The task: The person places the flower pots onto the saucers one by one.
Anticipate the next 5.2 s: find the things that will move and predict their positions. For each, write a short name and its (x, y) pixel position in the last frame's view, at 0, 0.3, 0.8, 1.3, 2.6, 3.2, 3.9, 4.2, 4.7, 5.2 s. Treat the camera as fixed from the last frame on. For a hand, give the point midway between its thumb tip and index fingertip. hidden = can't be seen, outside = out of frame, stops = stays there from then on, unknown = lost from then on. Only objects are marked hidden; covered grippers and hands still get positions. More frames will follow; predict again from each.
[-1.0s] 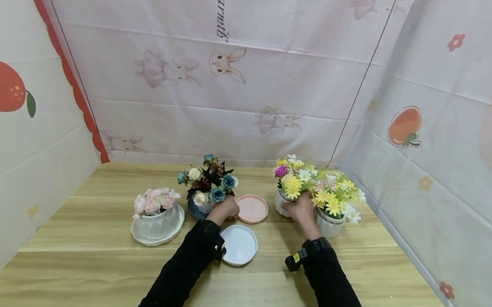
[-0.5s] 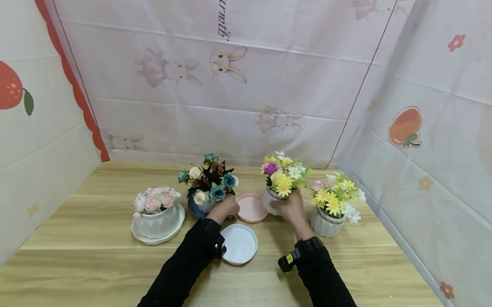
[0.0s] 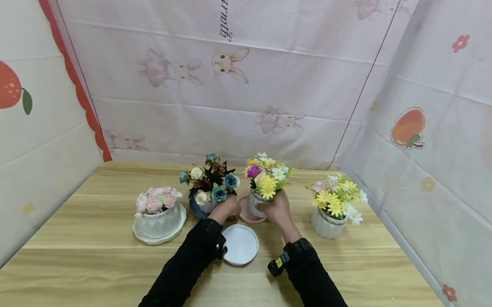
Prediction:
left hand: (235, 206) (238, 206) (238, 208) (237, 206) (241, 204) (242, 217) (233, 229) (230, 230) (226, 232) (220, 233)
right hand: (262, 196) (256, 197) (253, 198) (253, 198) (258, 198) (260, 213) (265, 223) (267, 226) (268, 228) (284, 227)

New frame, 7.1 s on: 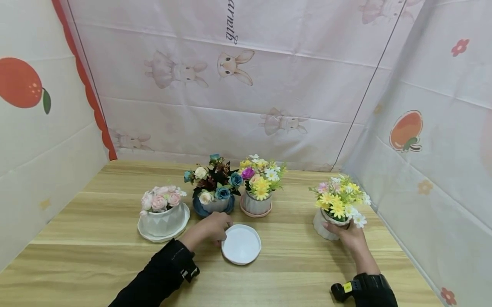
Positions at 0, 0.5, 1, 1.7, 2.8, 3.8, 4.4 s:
white pot with yellow daisies and pink blossoms: (335, 208) (335, 208) (335, 208) (335, 209) (336, 208) (329, 201) (306, 202)
white saucer: (241, 244) (245, 236) (263, 232) (282, 228) (290, 223) stops
left hand: (224, 234) (228, 226) (244, 226) (261, 226) (269, 224) stops
right hand: (332, 212) (332, 211) (332, 211) (332, 213) (332, 216) (326, 206) (301, 206)

